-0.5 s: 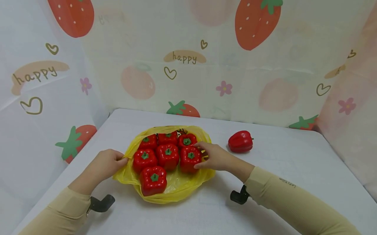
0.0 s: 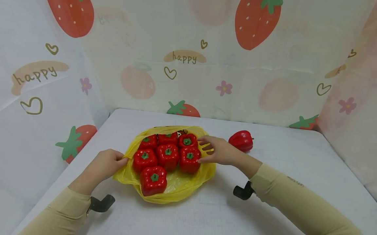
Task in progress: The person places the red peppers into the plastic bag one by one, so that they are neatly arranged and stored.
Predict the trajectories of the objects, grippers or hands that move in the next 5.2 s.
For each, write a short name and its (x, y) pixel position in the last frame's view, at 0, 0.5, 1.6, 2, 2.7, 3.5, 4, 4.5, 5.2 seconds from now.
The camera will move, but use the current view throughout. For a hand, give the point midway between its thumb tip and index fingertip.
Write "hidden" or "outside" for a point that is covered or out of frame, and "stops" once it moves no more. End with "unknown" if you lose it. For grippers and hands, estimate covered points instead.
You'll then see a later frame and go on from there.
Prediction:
red bell pepper: (241, 141) (241, 141) (241, 141) (241, 141) (241, 142) (238, 143) (240, 143) (239, 141) (230, 134)
right hand: (194, 149) (207, 136) (240, 129) (241, 134) (239, 140) (237, 141) (237, 140) (236, 137) (228, 131)

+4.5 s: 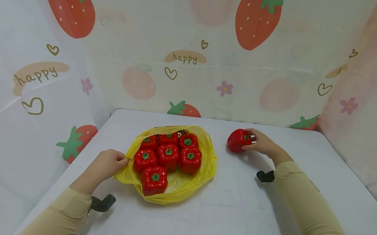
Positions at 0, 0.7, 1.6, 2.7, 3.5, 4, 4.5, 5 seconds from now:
red bell pepper: (239, 141) (231, 134) (199, 151) (183, 169) (179, 174) (178, 180) stops
right hand: (237, 138) (229, 132) (201, 147) (183, 163) (179, 169) (177, 175) (176, 176) (180, 169)

